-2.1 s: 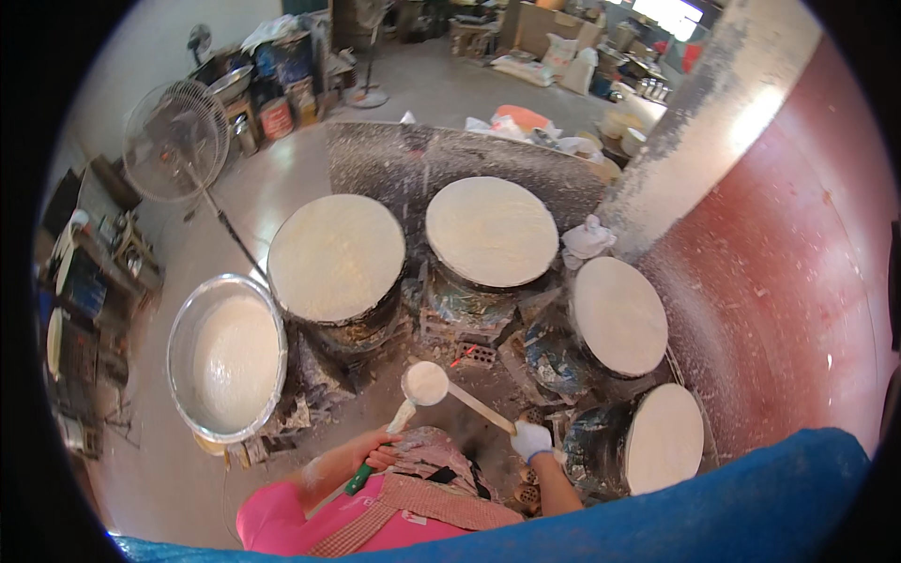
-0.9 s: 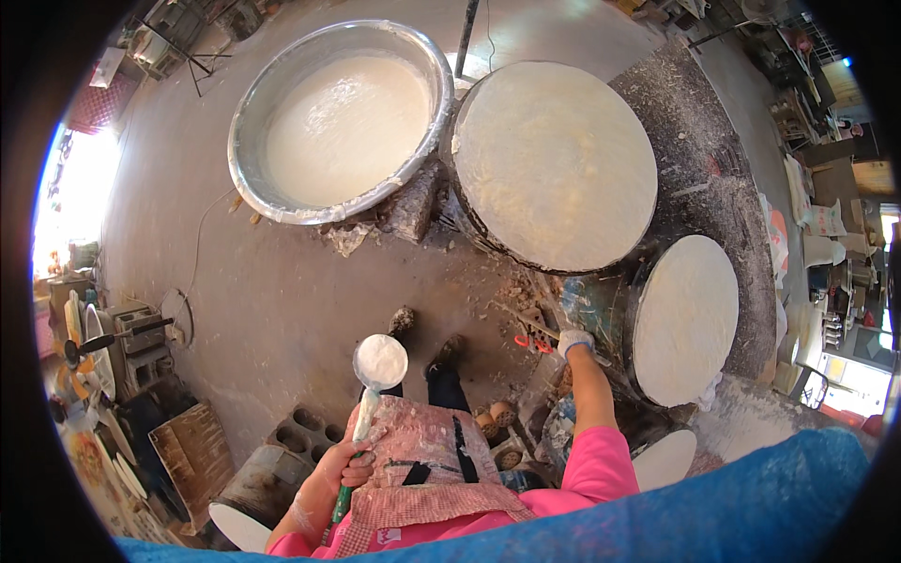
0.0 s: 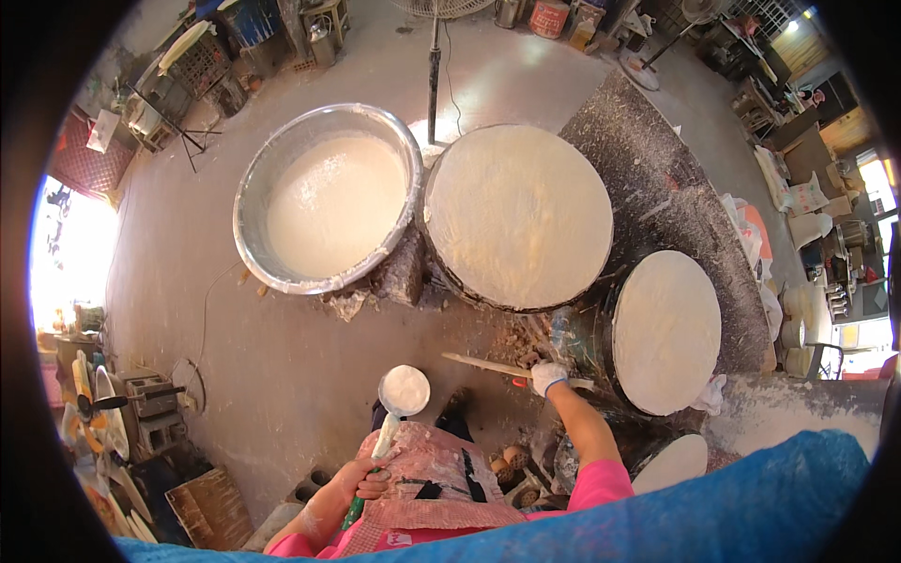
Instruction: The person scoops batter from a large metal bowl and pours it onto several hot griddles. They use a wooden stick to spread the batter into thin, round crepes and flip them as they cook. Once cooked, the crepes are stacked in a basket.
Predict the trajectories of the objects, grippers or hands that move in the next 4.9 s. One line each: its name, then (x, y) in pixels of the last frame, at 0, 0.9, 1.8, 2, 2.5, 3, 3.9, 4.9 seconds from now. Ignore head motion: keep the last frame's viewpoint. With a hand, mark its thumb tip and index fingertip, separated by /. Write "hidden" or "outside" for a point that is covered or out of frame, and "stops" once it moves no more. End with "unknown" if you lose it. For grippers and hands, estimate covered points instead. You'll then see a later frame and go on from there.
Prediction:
metal ladle with green handle: (389, 428) (329, 422) (430, 381) (465, 391) (449, 373) (456, 362) (480, 434) (428, 551)
long flat wooden stick: (515, 370) (475, 330) (640, 441) (675, 411) (679, 380) (597, 308) (519, 491) outside
left hand: (381, 460)/(392, 445) (329, 456)/(335, 437) (400, 403)/(415, 395) (428, 411)/(450, 407) (420, 398)/(433, 388) (420, 382)/(438, 378) (445, 429)/(457, 432) (415, 539)/(418, 544)
right hand: (537, 376)/(541, 372) (491, 325)/(494, 319) (591, 455)/(589, 455) (662, 404)/(660, 404) (629, 398)/(626, 397) (550, 374)/(551, 372) (476, 514)/(484, 514) (301, 560)/(298, 562)

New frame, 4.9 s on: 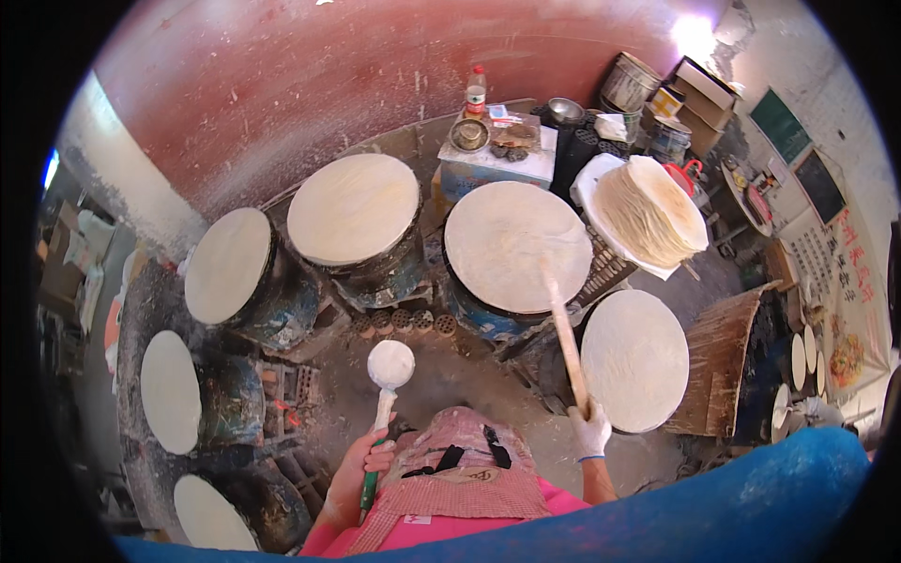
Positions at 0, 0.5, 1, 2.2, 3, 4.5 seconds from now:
metal ladle with green handle: (384, 404) (365, 413) (347, 414) (391, 385) (416, 346) (387, 506)
long flat wooden stick: (569, 349) (491, 296) (483, 310) (692, 102) (719, 245) hidden
thin round crepe: (517, 246) (517, 246) (517, 246) (631, 149) (661, 206) (666, 197)
left hand: (378, 431)/(389, 415) (367, 443)/(375, 426) (351, 441)/(358, 424) (395, 408)/(398, 394) (418, 365)/(424, 353) (409, 524)/(404, 511)
right hand: (572, 408)/(582, 400) (488, 280)/(490, 277) (533, 334)/(535, 319) (688, 142)/(687, 146) (700, 250)/(699, 248) (494, 345)/(498, 338)

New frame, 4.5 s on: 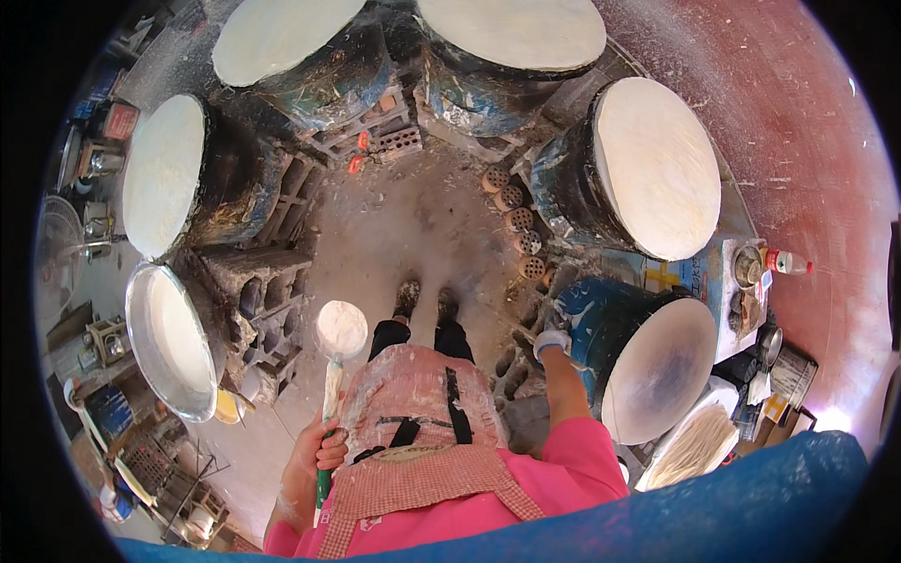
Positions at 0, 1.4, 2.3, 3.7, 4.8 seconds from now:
metal ladle with green handle: (332, 377) (226, 358) hidden (682, 361) (570, 246)
long flat wooden stick: hidden (195, 313) (50, 298) (630, 431) (655, 397)
left hand: (332, 421)/(340, 397) (230, 357)/(232, 361) unknown
right hand: (542, 349)/(549, 349) (201, 308)/(206, 295) (100, 324)/(100, 314) (577, 450)/(583, 447) (619, 407)/(618, 403)

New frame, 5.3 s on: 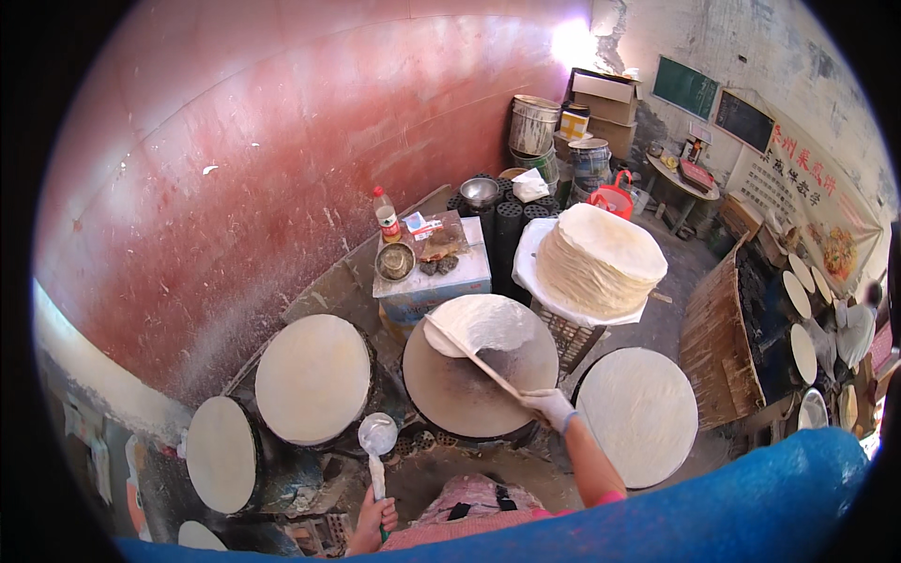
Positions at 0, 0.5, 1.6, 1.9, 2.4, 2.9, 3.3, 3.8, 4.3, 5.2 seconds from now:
metal ladle with green handle: (377, 472) (377, 488) (373, 514) (371, 519) (377, 539) (369, 544) (350, 526) (342, 530) (356, 523) (379, 516)
long flat wooden stick: (486, 369) (527, 333) (486, 380) (466, 362) (466, 376) (472, 390) (535, 417) (503, 420) (486, 418) (534, 356)
left hand: (390, 502)/(379, 481) (397, 517)/(386, 502) (394, 539)/(385, 523) (393, 544)/(382, 526) (398, 561)/(391, 547) outside/(384, 554) (366, 560)/(362, 539) outside/(347, 538) (370, 561)/(364, 531) (392, 545)/(385, 520)
right hand: (533, 397)/(530, 394) (546, 367)/(544, 368) (542, 371)/(536, 368) (525, 359)/(518, 356) (529, 358)/(519, 355) (540, 371)/(532, 369) (570, 475)/(573, 467) (512, 469)/(515, 461) (523, 460)/(527, 455) (551, 407)/(555, 403)

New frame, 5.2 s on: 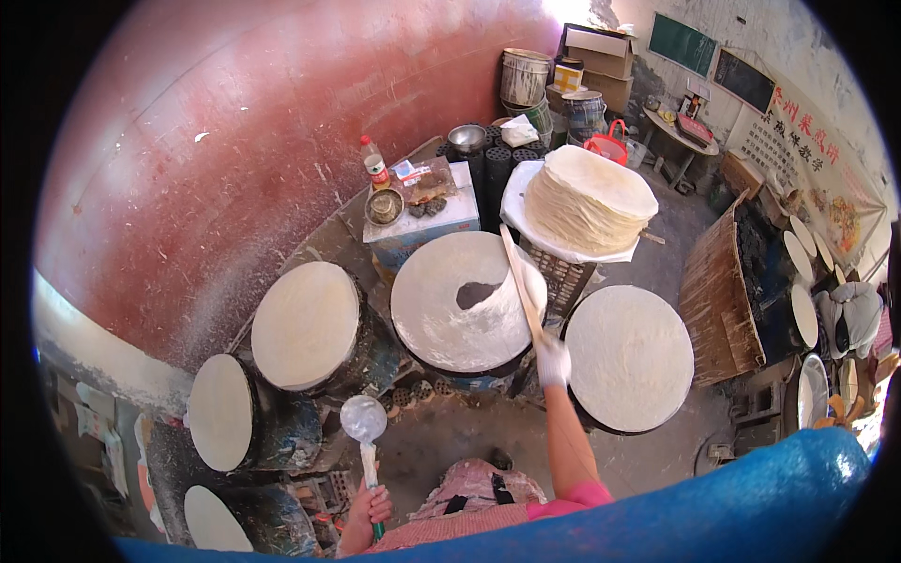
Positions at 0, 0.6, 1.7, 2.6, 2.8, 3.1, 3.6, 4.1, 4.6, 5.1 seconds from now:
metal ladle with green handle: (369, 457) (355, 470) (440, 337) (368, 452) (375, 500) (389, 549) outside outside outside outside
long flat wooden stick: (525, 296) (508, 328) (504, 345) (428, 355) (385, 380) (330, 420) (298, 459) (282, 531) outside outside
left hand: (381, 488)/(376, 463) (363, 494)/(363, 474) (455, 351)/(447, 348) (379, 467)/(381, 451) (389, 506)/(387, 502) (402, 550)/(402, 547) outside outside outside outside
right hand: (544, 348)/(548, 344) (520, 370)/(518, 370) (534, 391)/(540, 387) (475, 402)/(477, 399) (439, 405)/(443, 401) (386, 422)/(389, 417) (355, 469)/(355, 459) (312, 518)/(310, 507) outside/(264, 559) (242, 553)/(237, 547)

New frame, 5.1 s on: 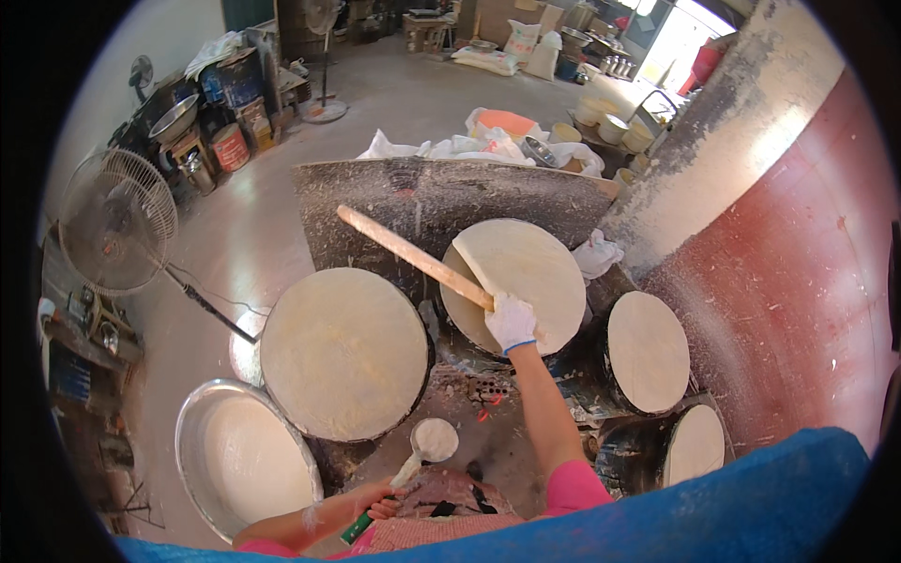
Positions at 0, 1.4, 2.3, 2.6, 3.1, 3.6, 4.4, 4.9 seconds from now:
metal ladle with green handle: (408, 469) (613, 537) (606, 541) (598, 538) outside (283, 516) hidden (204, 519)
long flat wooden stick: (429, 266) hidden outside outside outside (336, 470) (212, 450) (289, 477)
thin round crepe: (518, 283) outside outside outside hidden hidden hidden hidden
left hand: (406, 493)/(414, 482) (605, 546)/(605, 539) (596, 550)/(595, 544) (588, 549)/(588, 543) outside (299, 532)/(295, 520) unknown

